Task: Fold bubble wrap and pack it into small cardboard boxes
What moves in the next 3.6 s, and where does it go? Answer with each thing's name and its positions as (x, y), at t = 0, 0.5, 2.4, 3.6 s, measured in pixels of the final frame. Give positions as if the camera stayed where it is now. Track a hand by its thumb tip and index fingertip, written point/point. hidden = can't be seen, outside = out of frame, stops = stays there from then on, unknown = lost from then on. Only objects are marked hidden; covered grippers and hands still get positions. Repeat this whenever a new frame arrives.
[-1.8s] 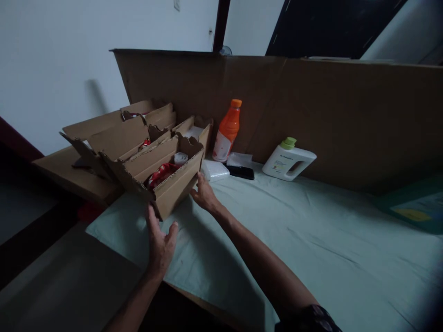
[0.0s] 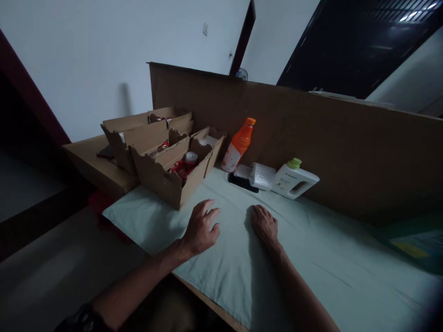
left hand: (215, 222)/(220, 210) (236, 210)/(237, 202) stops
right hand: (254, 213)/(251, 208) (253, 214)/(248, 211) (193, 156)/(191, 157) (208, 145)/(208, 142)

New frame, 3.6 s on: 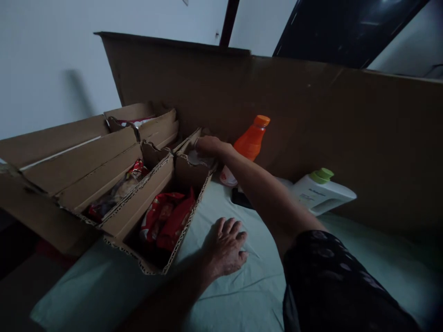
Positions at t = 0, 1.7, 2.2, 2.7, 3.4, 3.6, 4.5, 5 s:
small bubble wrap pouch: (195, 155) hidden hidden (262, 187) hidden hidden hidden hidden
bubble wrap roll: hidden hidden hidden (190, 116) hidden hidden (272, 177) (272, 177)
long bubble wrap strip: hidden (161, 172) hidden hidden hidden hidden (292, 191) (292, 191)
right hand: (199, 155)/(198, 150) (169, 153)/(168, 152) (159, 153)/(165, 150) (204, 120)/(207, 121) unknown

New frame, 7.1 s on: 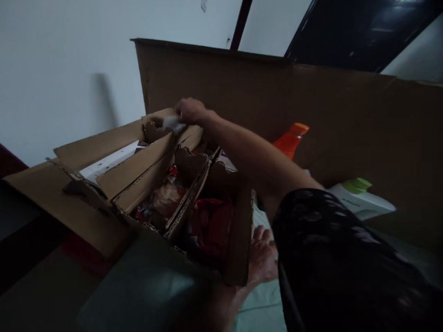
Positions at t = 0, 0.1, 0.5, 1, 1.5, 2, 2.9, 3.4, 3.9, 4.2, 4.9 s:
small cardboard box with red packet: (212, 229) (212, 229) (212, 229) (212, 229) (205, 227) outside (344, 300) (311, 278) (315, 280) (356, 304) (339, 283)
bubble wrap strip: (308, 231) (308, 231) (308, 231) (308, 231) (308, 231) (308, 231) hidden hidden outside outside outside
loose bubble wrap roll: (173, 123) (180, 97) (356, 161) (285, 183) (295, 186) stops
right hand: (178, 116)/(178, 115) (197, 102)/(193, 98) (362, 174)/(354, 160) (279, 195)/(275, 187) (242, 211)/(222, 190) outside outside/(388, 331) (351, 253)/(336, 246) outside outside outside

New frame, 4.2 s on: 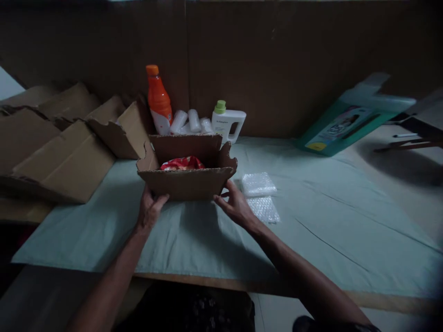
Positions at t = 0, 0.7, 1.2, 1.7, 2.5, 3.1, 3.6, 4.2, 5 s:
small cardboard box with red packet: (186, 171) (189, 167) (189, 162) stops
bubble wrap strip: (260, 194) (255, 197) (238, 228) (183, 273) (191, 233) (195, 237) (197, 236) (195, 231) (189, 252)
left hand: (165, 193)/(157, 178) (169, 193)/(160, 176) (200, 248)/(179, 203) (177, 287)/(180, 280) (181, 287)/(190, 268) (181, 269)/(185, 270) (189, 271)/(189, 250) (183, 255)/(181, 237) (187, 255)/(191, 248)
right hand: (215, 196)/(216, 179) (260, 196)/(252, 178) (269, 238)/(257, 232) (214, 229)/(201, 224) (202, 259)/(207, 229) (206, 270)/(198, 261) (205, 267)/(201, 259) (206, 248)/(202, 238) (199, 260)/(203, 233)

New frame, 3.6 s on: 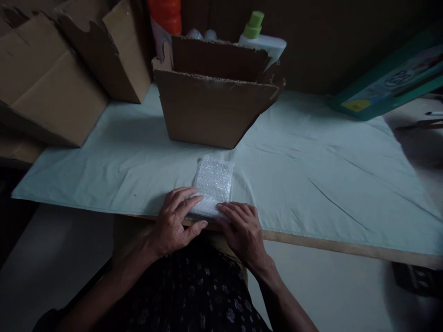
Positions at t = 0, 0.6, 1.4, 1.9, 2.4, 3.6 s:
small cardboard box with red packet: (210, 96) (210, 96) (210, 96) (210, 96) (213, 89) (219, 112)
bubble wrap strip: (213, 186) (211, 182) (205, 200) (293, 62) hidden (251, 103)
left hand: (204, 216)/(204, 198) (198, 202)/(195, 186) (204, 202)/(207, 196) (196, 99)/(193, 50) (181, 104)/(198, 95) (183, 147)/(172, 125)
right hand: (219, 215)/(215, 208) (220, 199)/(217, 189) (217, 207)/(220, 184) (331, 59)/(333, 45) (231, 83)/(235, 83) (247, 143)/(247, 138)

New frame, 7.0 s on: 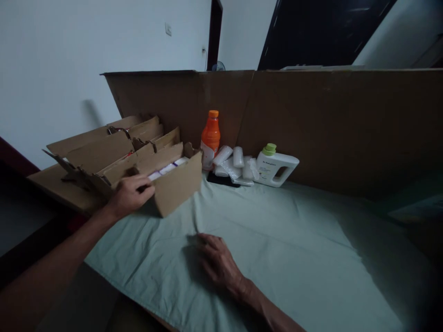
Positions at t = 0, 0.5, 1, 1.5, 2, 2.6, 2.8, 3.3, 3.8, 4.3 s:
small cardboard box with white and purple cartons: (170, 179) (169, 200) (235, 204) stops
small bubble wrap pouch: (251, 170) (251, 170) (269, 174) (284, 178) (303, 239) (295, 241) stops
long bubble wrap strip: (249, 167) (249, 167) (249, 167) (289, 181) (345, 279) (210, 255) (219, 258) (215, 266) (207, 257) (207, 261)
left hand: (153, 185)/(151, 189) (154, 233)/(148, 220) (206, 224)/(201, 208) (204, 223)/(198, 212) (197, 226)/(186, 200) (193, 267)/(194, 267) (199, 285)/(211, 282) (174, 272)/(184, 270) (197, 279)/(207, 253) (167, 249)/(168, 238)
right hand: (203, 258)/(195, 248) (201, 230)/(204, 205) (281, 223)/(274, 220) (282, 192)/(282, 187) outside/(358, 314) (268, 298)/(261, 277) (257, 274)/(260, 242) (277, 296)/(269, 296) (216, 273)/(205, 256) (262, 283)/(258, 271)

